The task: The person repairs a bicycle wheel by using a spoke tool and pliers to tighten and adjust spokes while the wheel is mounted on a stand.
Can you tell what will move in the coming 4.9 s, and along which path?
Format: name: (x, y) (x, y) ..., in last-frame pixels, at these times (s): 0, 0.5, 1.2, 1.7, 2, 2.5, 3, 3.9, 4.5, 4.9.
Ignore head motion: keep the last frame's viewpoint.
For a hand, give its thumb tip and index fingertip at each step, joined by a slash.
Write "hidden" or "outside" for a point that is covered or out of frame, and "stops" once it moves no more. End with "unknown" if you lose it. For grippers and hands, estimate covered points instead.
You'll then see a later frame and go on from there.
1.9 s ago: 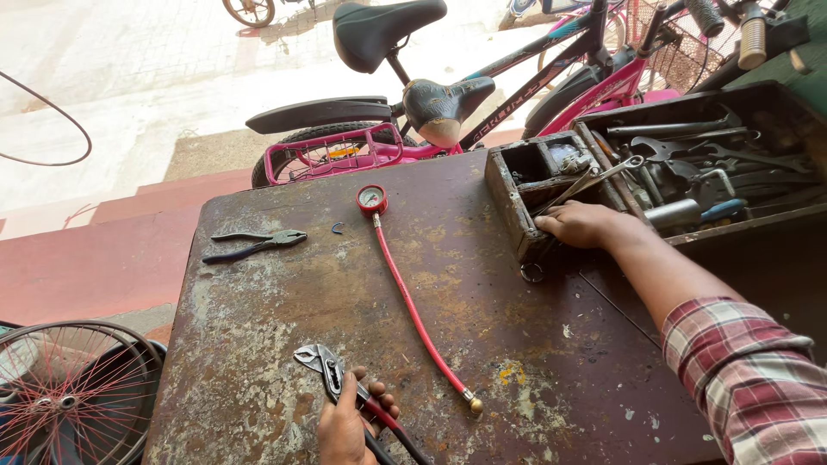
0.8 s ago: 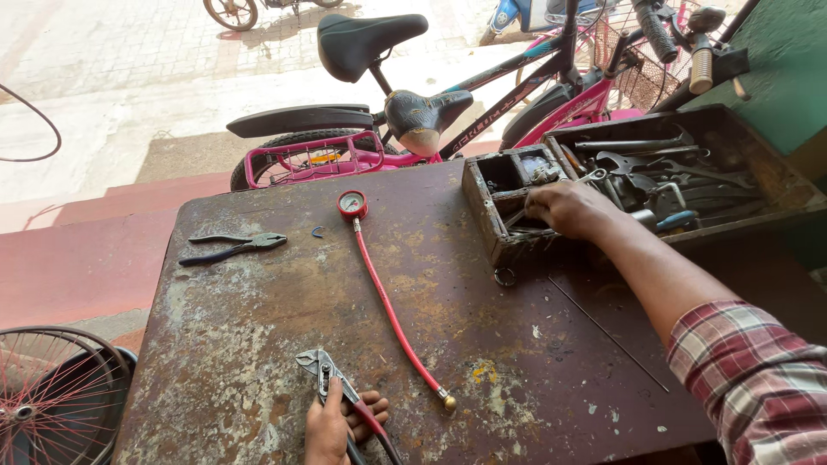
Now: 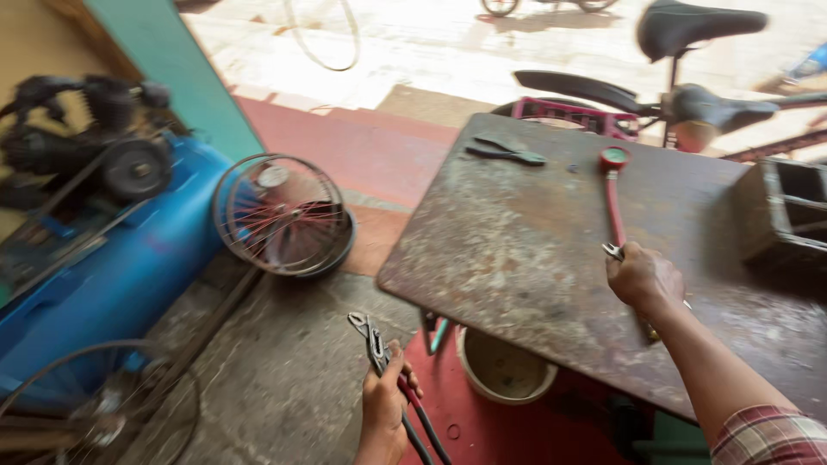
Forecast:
red-handled slip-joint pliers: (392, 375) outside outside outside outside outside outside outside outside outside
silver open-end wrench: (643, 275) (345, 326) (229, 443) outside outside outside outside outside outside outside
left hand: (397, 347)/(405, 361) outside outside outside outside outside outside outside outside outside
right hand: (612, 262)/(628, 263) (322, 332)/(333, 322) outside outside outside outside outside outside outside outside

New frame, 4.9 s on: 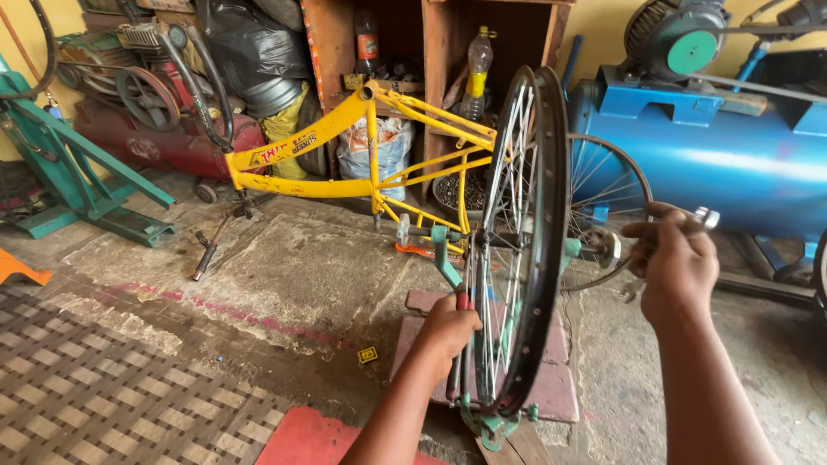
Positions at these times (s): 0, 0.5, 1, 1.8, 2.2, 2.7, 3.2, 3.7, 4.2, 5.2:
red-handled slip-joint pliers: (463, 304) (467, 303) (470, 300) (472, 299) (472, 296) (442, 316) (426, 354) (441, 350) stops
silver open-end wrench: (672, 248) (601, 255) (596, 244) (540, 280) (536, 270) (562, 341) (548, 373) (554, 379) stops
small round metal spoke key: (532, 365) (532, 365) (532, 365) (532, 365) (532, 365) (532, 365) (532, 365) (532, 364) (596, 300) (606, 348)
left hand: (477, 323)/(475, 319) (479, 324)/(478, 309) (489, 307)/(483, 313) (480, 313)/(478, 308) (479, 316)/(478, 305) (447, 336)/(442, 334) (426, 379)/(412, 350) (469, 270)/(473, 271) (543, 256)/(530, 271) (535, 308)/(526, 313)
right hand: (671, 216)/(646, 213) (590, 234)/(572, 251) (575, 227)/(566, 226) (529, 260)/(529, 273) (529, 261)/(529, 272) (551, 325)/(549, 326) (544, 356)/(535, 342) (525, 400)/(525, 394) (570, 300)/(566, 296) (569, 330)/(568, 324)

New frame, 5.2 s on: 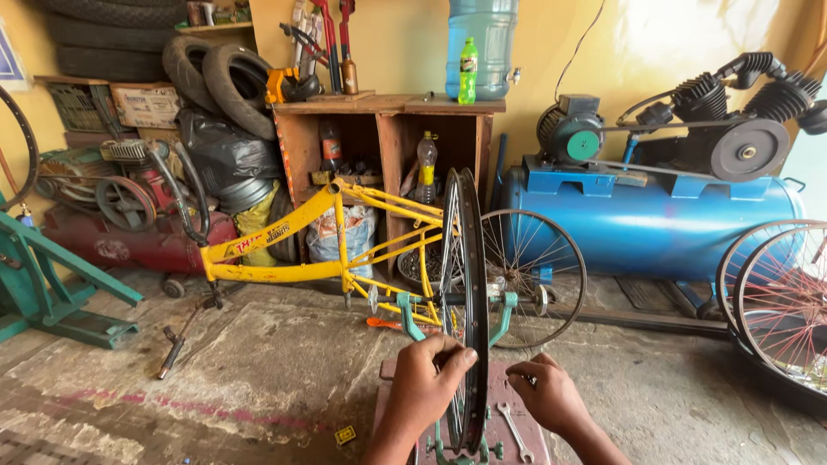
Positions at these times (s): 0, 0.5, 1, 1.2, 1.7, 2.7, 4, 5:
small round metal spoke key: (529, 378) (530, 386) (534, 411) (526, 414) (524, 416) stops
left hand: (472, 353)/(467, 359) (473, 375)/(467, 376) (425, 460)/(420, 442) (425, 462)/(420, 449) (424, 453)/(421, 443) (431, 454)/(433, 439) (481, 419)/(458, 424) outside/(456, 462)
right hand: (513, 378)/(512, 373) (513, 384)/(514, 379) (522, 404)/(524, 398) (518, 407)/(520, 402) (516, 416)/(520, 409) stops

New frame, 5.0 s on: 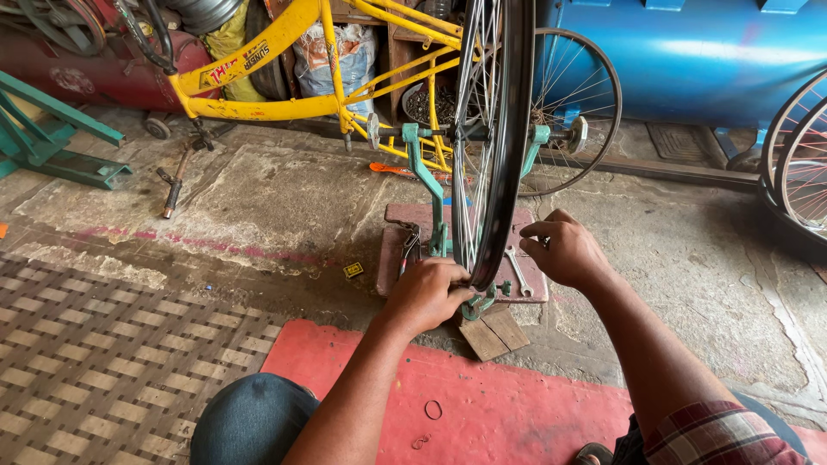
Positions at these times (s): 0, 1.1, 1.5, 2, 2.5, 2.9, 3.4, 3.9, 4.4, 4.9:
small round metal spoke key: (543, 242) (548, 225) (549, 133) hidden hidden hidden (537, 249) (538, 251) (510, 244) (494, 230)
black-rimmed spoked bicycle wheel: (491, 133) (491, 129) (481, 128) (483, 120) (483, 120) (483, 120) (494, 125) (498, 127) (489, 129) (462, 132)
left hand: (471, 295)/(466, 280) (490, 258)/(475, 255) (469, 221)/(462, 217) (424, 140)/(436, 131) (431, 140)/(435, 137) (462, 140)/(465, 150) (495, 201)/(481, 206) (449, 282)/(446, 263) (468, 297)/(462, 273) (490, 309)/(460, 248)
right hand: (524, 243)/(527, 237) (544, 225)/(531, 222) (546, 139)/(535, 125) (499, 135)/(499, 118) (500, 130)/(499, 117) (536, 156)/(538, 147) (514, 248)/(520, 240) (520, 252)/(526, 248) (516, 240)/(506, 240) (501, 229)/(493, 217)

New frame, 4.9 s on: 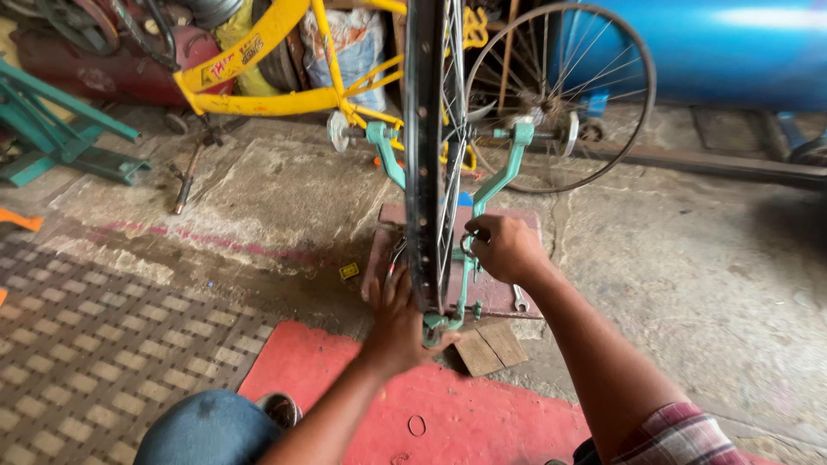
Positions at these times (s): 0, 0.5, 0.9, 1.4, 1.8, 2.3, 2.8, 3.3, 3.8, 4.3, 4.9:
small round metal spoke key: (470, 243) (445, 236) (427, 237) (417, 241) (419, 244) (417, 242) (433, 238) (405, 248) stops
black-rimmed spoked bicycle wheel: (434, 133) (423, 113) (417, 112) (421, 114) (424, 118) (427, 115) (426, 116) (424, 118) (424, 113) stops
left hand: (458, 332)/(429, 264) (415, 301)/(422, 258) (399, 301)/(401, 264) (395, 303)/(404, 259) (397, 309)/(392, 231) (392, 296)/(398, 258) (386, 283)/(381, 273) (391, 296)/(390, 266) (385, 300)/(389, 265) (385, 303)/(388, 269) (386, 279)/(384, 263)
right hand: (477, 242)/(471, 227) (447, 239)/(448, 226) (430, 239)/(431, 230) (417, 244)/(420, 244) (415, 247)/(424, 245) (418, 246)/(414, 233) (433, 233)/(435, 231) (404, 246)/(419, 253) (409, 257)/(402, 247) (410, 254)/(405, 246) (410, 242)/(407, 236)

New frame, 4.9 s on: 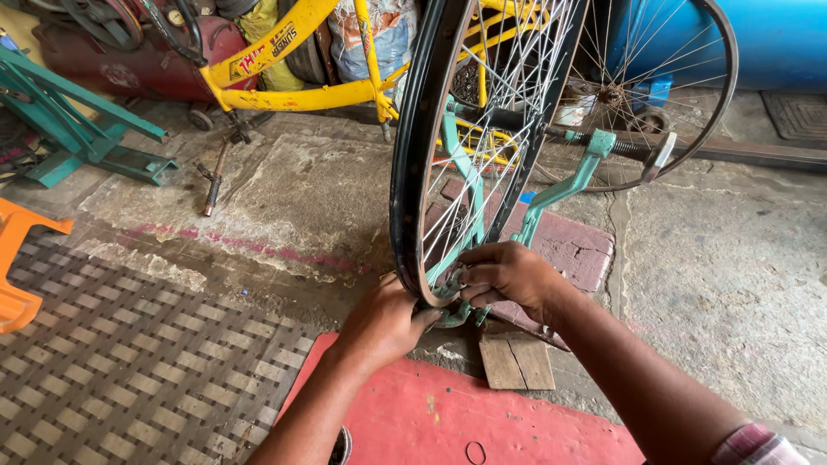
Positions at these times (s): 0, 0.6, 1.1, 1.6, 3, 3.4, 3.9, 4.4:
left hand: (442, 320)/(439, 299) (442, 340)/(437, 300) (445, 334)/(440, 306) (452, 306)/(444, 278) (451, 303)/(442, 273) (450, 302)/(433, 261) (456, 310)/(441, 275) (426, 301)/(430, 274)
right hand: (466, 272)/(458, 261) (454, 288)/(453, 281) (454, 288)/(449, 281) (453, 284)/(461, 276) (453, 287)/(445, 274) (448, 279)/(460, 277) (439, 279)/(455, 281) (448, 294)/(441, 249)

